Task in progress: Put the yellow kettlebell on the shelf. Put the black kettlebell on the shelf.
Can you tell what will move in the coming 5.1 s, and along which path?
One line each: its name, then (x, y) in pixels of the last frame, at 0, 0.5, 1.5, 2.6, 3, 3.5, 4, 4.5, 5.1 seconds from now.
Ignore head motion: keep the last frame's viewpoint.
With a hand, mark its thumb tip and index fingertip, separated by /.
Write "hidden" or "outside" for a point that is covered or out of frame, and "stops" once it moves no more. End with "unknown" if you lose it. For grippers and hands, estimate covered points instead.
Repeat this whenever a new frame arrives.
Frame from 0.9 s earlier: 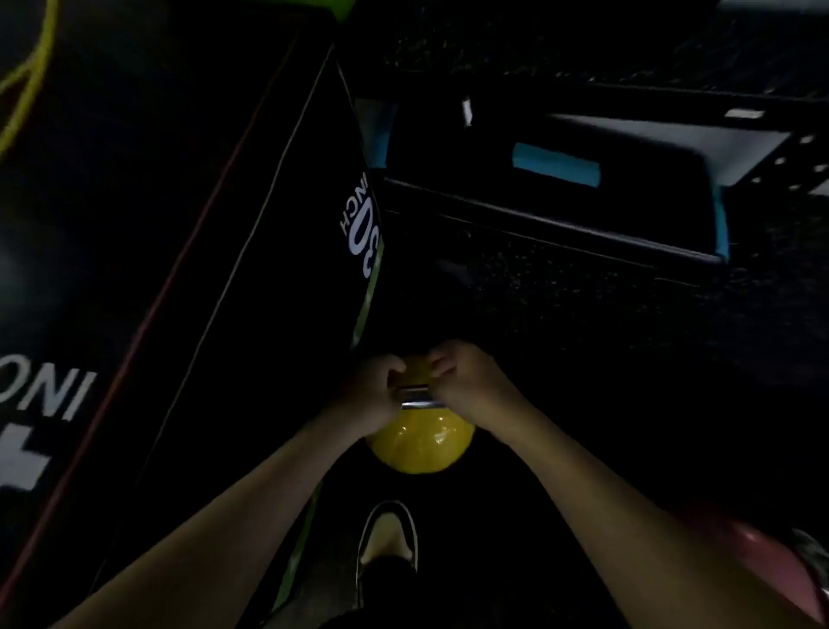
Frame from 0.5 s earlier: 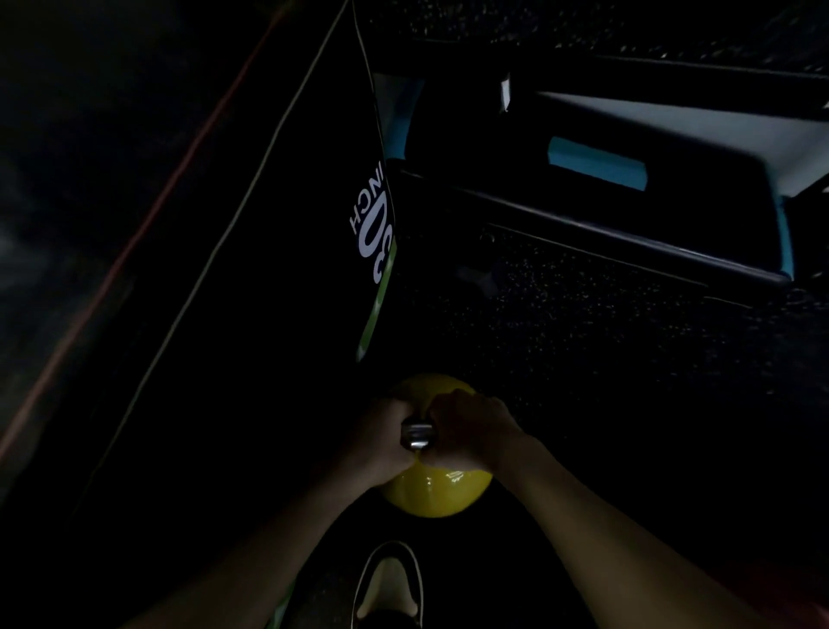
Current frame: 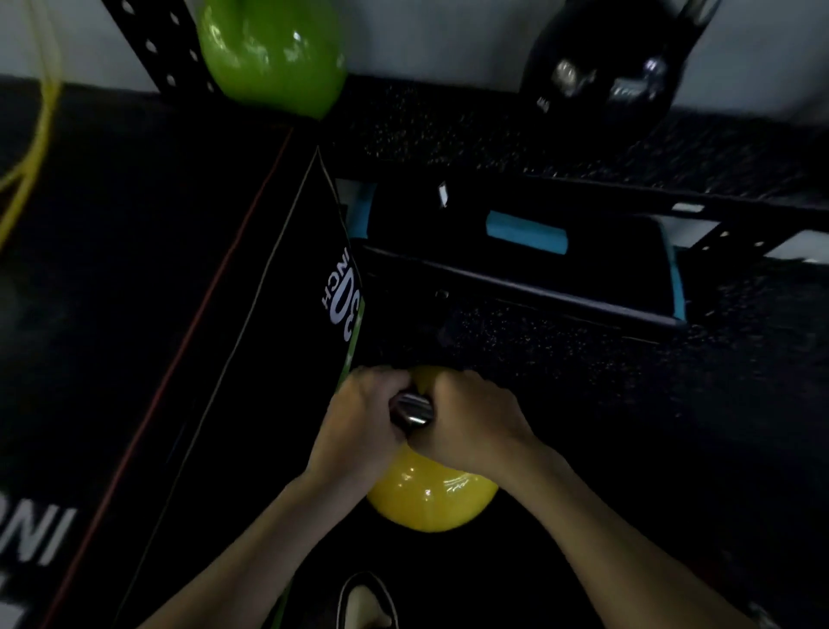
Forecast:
yellow kettlebell: (430, 464) (449, 184) (430, 52) (434, 76) (438, 84) (423, 89) stops
left hand: (401, 414)/(407, 414) (429, 44)/outside outside (459, 48)/outside (454, 46)/outside (558, 76)/(557, 17) (652, 55)/outside (642, 44)/outside (643, 55)/outside
right hand: (400, 424)/(407, 411) (447, 39)/(471, 77) outside outside outside outside outside outside outside

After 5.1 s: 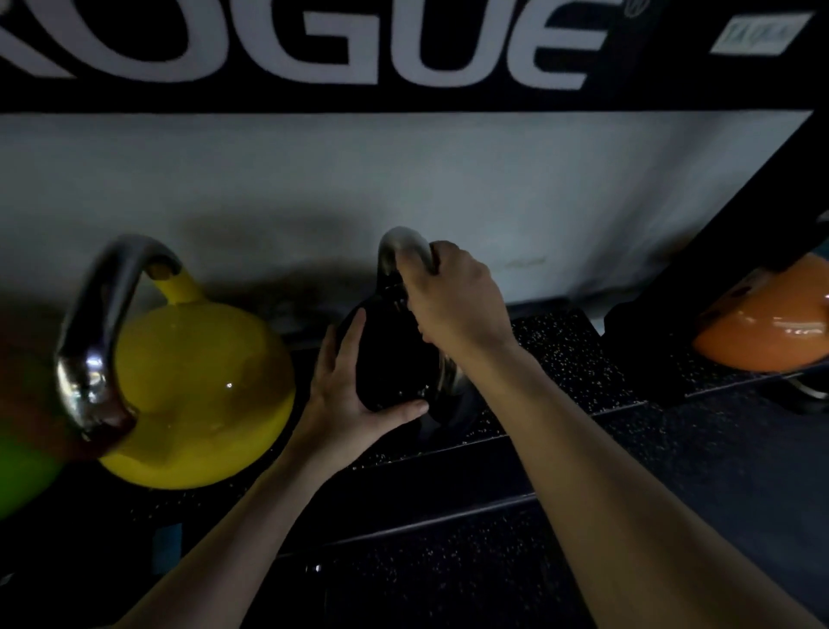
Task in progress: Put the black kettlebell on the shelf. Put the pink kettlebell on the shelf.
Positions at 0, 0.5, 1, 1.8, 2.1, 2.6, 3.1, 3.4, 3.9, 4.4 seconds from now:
pink kettlebell: hidden outside outside outside outside (630, 426) (588, 363) (573, 345) (573, 339) (576, 334)
left hand: (430, 406)/(365, 308) (492, 597)/(507, 585) outside outside outside (650, 501)/(652, 362) (595, 393)/(595, 289) (568, 341)/(552, 271) (609, 373)/(558, 267) (627, 377)/(572, 265)
right hand: (403, 243)/(413, 265) (559, 563)/(558, 588) outside outside outside (742, 418)/(776, 449) (658, 301)/(654, 316) (606, 242)/(605, 253) (632, 267)/(635, 269) (635, 265)/(648, 272)

